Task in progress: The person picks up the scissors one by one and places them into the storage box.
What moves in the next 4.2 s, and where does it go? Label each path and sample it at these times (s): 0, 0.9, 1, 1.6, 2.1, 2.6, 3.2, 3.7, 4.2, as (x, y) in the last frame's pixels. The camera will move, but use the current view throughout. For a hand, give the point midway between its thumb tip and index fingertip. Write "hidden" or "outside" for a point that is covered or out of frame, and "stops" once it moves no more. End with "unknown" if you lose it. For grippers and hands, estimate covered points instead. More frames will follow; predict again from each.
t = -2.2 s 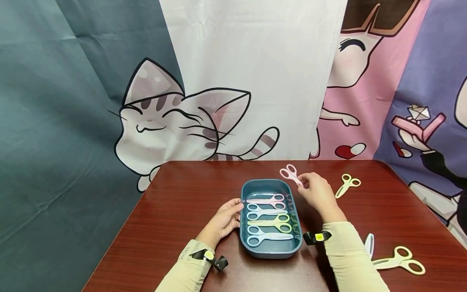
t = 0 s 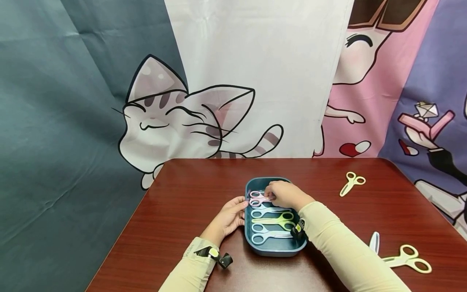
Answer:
small yellow-green scissors: (351, 182) (351, 182) (351, 182) (351, 182) (345, 188) (343, 188) (323, 181) (293, 181) (270, 192)
right hand: (269, 201) (273, 188) (282, 182) (338, 180) (346, 187) (346, 190) (326, 184) (295, 185) (271, 196)

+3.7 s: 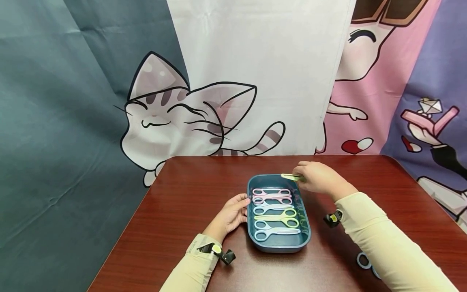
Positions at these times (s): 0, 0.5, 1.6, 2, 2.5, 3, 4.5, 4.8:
small yellow-green scissors: (296, 178) (273, 189) (266, 204) (267, 204) (276, 204) stops
light blue scissors: (367, 260) (367, 260) (367, 260) (367, 260) (367, 260) (367, 260) (374, 252) (362, 244)
right hand: (298, 182) (273, 193) (272, 205) (271, 206) (272, 195) (314, 190) (378, 244) (372, 246)

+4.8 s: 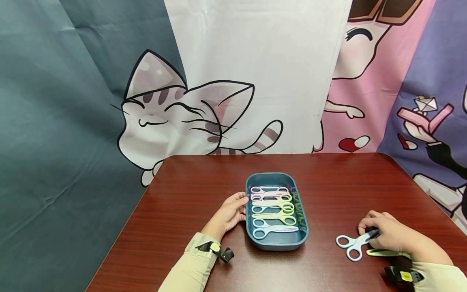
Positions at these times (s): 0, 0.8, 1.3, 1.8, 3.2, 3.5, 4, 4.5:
light blue scissors: (360, 241) (340, 215) (309, 198) (284, 202) (271, 212) stops
right hand: (369, 242) (349, 217) (321, 201) (297, 204) (280, 214) stops

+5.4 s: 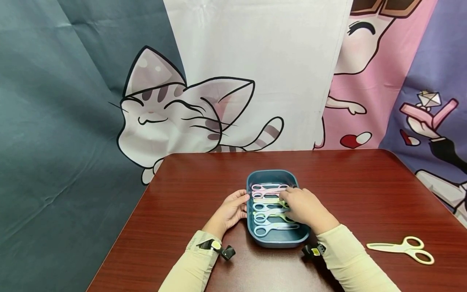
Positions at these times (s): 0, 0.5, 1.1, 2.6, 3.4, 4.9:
large yellow-green scissors: (404, 248) (404, 248) (404, 248) (404, 248) (396, 248) (361, 212)
right hand: (283, 208) (280, 198) (279, 199) (311, 199) (388, 239) (358, 215)

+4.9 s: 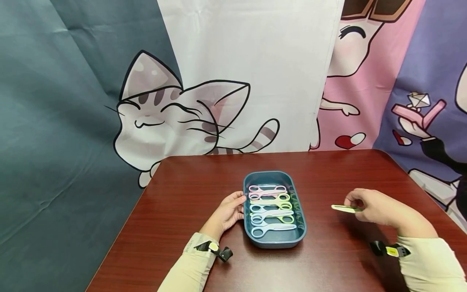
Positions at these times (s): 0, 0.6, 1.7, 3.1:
large yellow-green scissors: (355, 210) (318, 203) (284, 210) (274, 222)
right hand: (352, 214) (316, 207) (281, 212) (269, 224)

